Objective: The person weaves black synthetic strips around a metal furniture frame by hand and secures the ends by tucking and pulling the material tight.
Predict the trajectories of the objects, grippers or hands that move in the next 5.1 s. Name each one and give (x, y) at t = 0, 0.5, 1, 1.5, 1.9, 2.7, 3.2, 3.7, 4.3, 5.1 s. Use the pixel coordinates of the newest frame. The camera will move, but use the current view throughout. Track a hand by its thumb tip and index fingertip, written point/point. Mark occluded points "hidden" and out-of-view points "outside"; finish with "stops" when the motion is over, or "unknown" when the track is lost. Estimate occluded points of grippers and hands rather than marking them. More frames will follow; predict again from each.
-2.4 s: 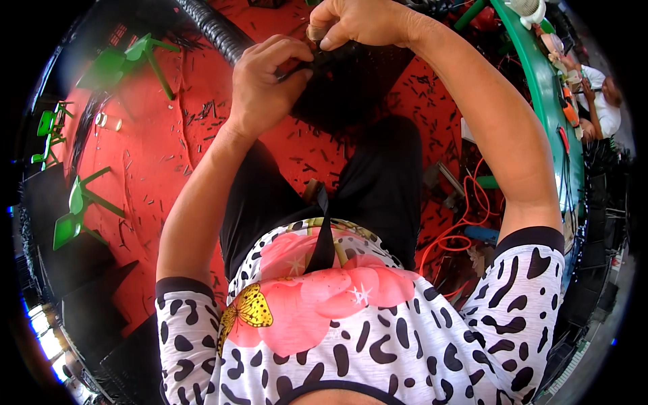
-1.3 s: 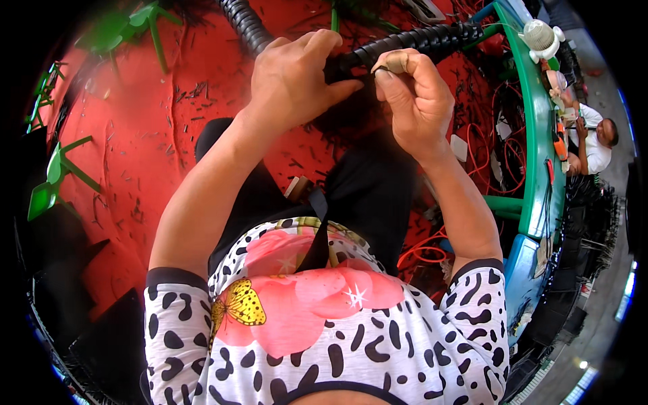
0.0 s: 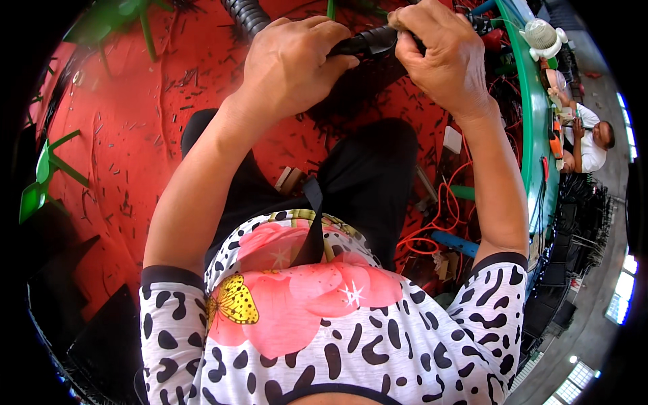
black synthetic weaving strip: (390, 34) (350, 46) (353, 46) (355, 44) (356, 44) (372, 38) (370, 39) (363, 47) (351, 59) (344, 47)
left hand: (351, 57)/(341, 31) (349, 63)/(341, 37) (345, 59)/(336, 38) (348, 58)/(342, 37) (357, 55)/(360, 29) (351, 52)/(353, 31) (358, 52)/(351, 28) (349, 51)/(343, 38) (341, 64)/(338, 54) (334, 54)/(332, 41)
right hand: (411, 33)/(409, 28) (365, 45)/(374, 44) (366, 45)/(374, 39) (368, 42)/(378, 41) (368, 46)/(378, 41) (381, 52)/(388, 39) (390, 47)/(387, 34) (378, 57)/(379, 43) (363, 70)/(358, 48) (358, 51)/(349, 36)

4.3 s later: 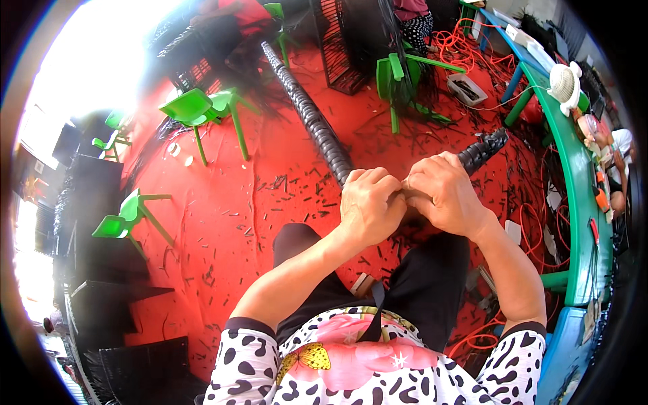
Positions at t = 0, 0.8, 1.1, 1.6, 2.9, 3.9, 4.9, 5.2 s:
black woven furniture frame: (395, 190) (397, 192) (401, 192) (404, 191) (410, 197) (402, 187) stops
black synthetic weaving strip: (405, 189) (399, 181) (404, 183) (413, 180) (414, 185) (418, 173) (405, 166) (403, 167)
left hand: (398, 194)/(396, 187) (393, 188)/(390, 179) (395, 188)/(397, 166) (401, 189)/(405, 168) (400, 183)/(401, 173) (411, 187)/(401, 171) (409, 183)/(397, 170) (406, 183)/(399, 163)
right hand: (414, 197)/(409, 181) (409, 182)/(402, 171) (411, 181)/(401, 172) (423, 174)/(413, 170) (421, 193)/(425, 182) (419, 174)/(421, 172) (415, 149)/(406, 151) (414, 166)/(400, 167)

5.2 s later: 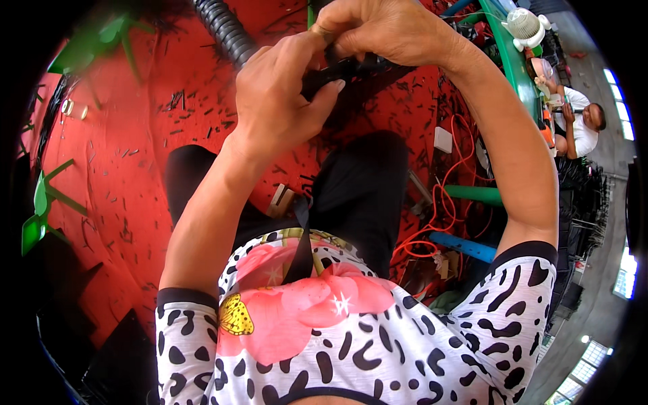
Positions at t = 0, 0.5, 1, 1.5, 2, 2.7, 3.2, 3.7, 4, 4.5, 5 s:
black woven furniture frame: (329, 79) (340, 77) (340, 77) (337, 79) (338, 83) (340, 86) (348, 93) (340, 86) (342, 82) (338, 75) (339, 74)
black synthetic weaving strip: (331, 53) (328, 55) (323, 60) (319, 63) (323, 68) (326, 72) (350, 76) (347, 66) (340, 58) (347, 49) (355, 46)
left hand: (333, 75)/(325, 47) (323, 75)/(326, 42) (321, 82)/(321, 50) (318, 87)/(317, 53) (315, 86)/(319, 51) (322, 93)/(325, 63) (337, 91)/(344, 66) (331, 78)/(334, 55) (332, 65)/(334, 42) (338, 60)/(339, 36) (333, 61)/(340, 39)
right hand: (348, 51)/(327, 52) (339, 47)/(318, 48) (330, 50)/(312, 50) (327, 53)/(312, 54) (329, 58)/(314, 60) (334, 69)/(322, 68) (358, 72)/(356, 71) (363, 75)/(357, 58) (355, 69)/(363, 57) (362, 74)/(373, 66) (354, 59)/(363, 63)

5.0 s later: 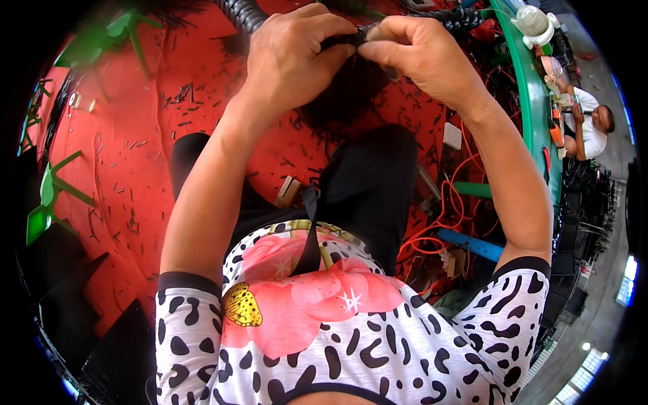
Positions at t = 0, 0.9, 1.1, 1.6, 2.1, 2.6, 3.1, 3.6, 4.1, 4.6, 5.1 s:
black woven furniture frame: (346, 63) (349, 71) (350, 68) (349, 64) (350, 60) (349, 57) (354, 60) (346, 49) (346, 62) (336, 67) (337, 66)
black synthetic weaving strip: (361, 35) (371, 46) (375, 46) (381, 41) (387, 47) (390, 35) (364, 44) (357, 31) (344, 36) (341, 42) (335, 38)
left hand: (340, 50)/(346, 28) (350, 53)/(361, 33) (347, 51)/(358, 29) (342, 54)/(352, 29) (349, 51)/(351, 30) (344, 54)/(358, 32) (344, 79)/(374, 66) (342, 65)/(364, 46) (327, 53)/(331, 23) (334, 50)/(332, 32) (326, 49)/(323, 29)
right hand: (361, 48)/(370, 52) (380, 59)/(396, 58) (382, 51)/(386, 57) (388, 33)/(382, 30) (390, 35)/(376, 31) (382, 36)/(363, 28) (369, 40)/(363, 36) (362, 29)/(359, 19) (355, 43)/(364, 30) (357, 53)/(370, 48) (347, 49)/(343, 24)

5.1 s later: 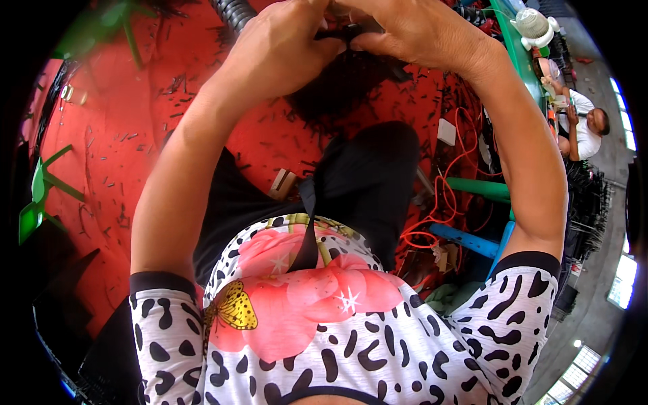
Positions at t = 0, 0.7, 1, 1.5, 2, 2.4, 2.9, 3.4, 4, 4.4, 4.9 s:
black woven furniture frame: (346, 59) (353, 83) (349, 84) (334, 88) (334, 99) (328, 104) (336, 116) (342, 109) (352, 82) (349, 65) (351, 58)
black synthetic weaving strip: (346, 30) (401, 106) (396, 107) (383, 117) (381, 125) (375, 108) (383, 139) (388, 121) (377, 66) (382, 54) (406, 41)
left hand: (337, 41)/(334, 20) (348, 73)/(361, 77) (334, 69)/(350, 73) (327, 80)/(357, 74) (326, 91)/(346, 90) (330, 90)/(337, 92) (356, 106)/(365, 107) (359, 99)/(343, 80) (352, 77)/(351, 61) (352, 65)/(342, 52) (349, 71)/(345, 53)
right hand: (358, 42)/(356, 16) (391, 88)/(391, 47) (390, 84)/(392, 45) (375, 88)/(382, 53) (377, 104)/(378, 67) (382, 100)/(378, 74) (375, 110)/(385, 77) (384, 101)/(388, 69) (385, 92)/(396, 65) (375, 69)/(375, 57) (381, 56)/(398, 49)

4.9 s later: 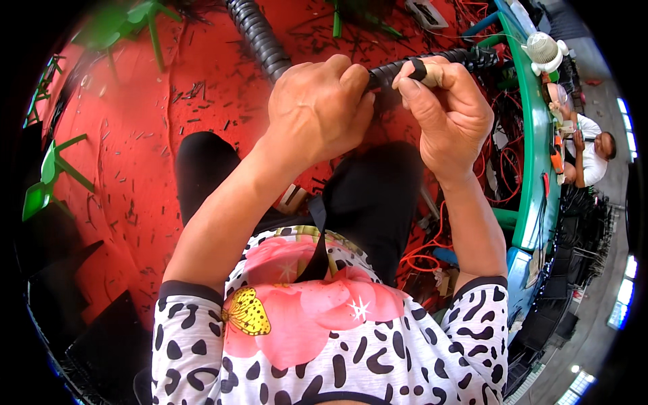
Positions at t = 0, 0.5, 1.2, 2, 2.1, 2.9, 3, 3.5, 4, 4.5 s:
black woven furniture frame: (367, 81) (363, 84) (365, 86) (369, 87) (369, 87) (364, 89) (363, 88) (374, 93) (370, 89) (367, 86)
black synthetic weaving strip: (416, 69) (372, 49) (371, 66) (376, 63) (376, 64) (375, 74) (375, 73) (382, 73) (376, 69) (373, 72)
left hand: (364, 94)/(361, 77) (360, 93)/(357, 75) (358, 93)/(350, 78) (357, 90)/(349, 76) (357, 90)/(349, 76) (358, 95)/(352, 77) (359, 91)/(353, 74) (371, 99)/(373, 62) (362, 96)/(367, 49) (358, 94)/(362, 55)
right hand: (393, 81)/(408, 76) (382, 44)/(365, 22) (368, 63)/(353, 55) (368, 61)/(361, 55) (367, 61)/(359, 55) (378, 71)/(356, 69) (375, 68)/(356, 67) (381, 78)/(367, 81) (372, 63)/(354, 68) (382, 64)/(377, 51)

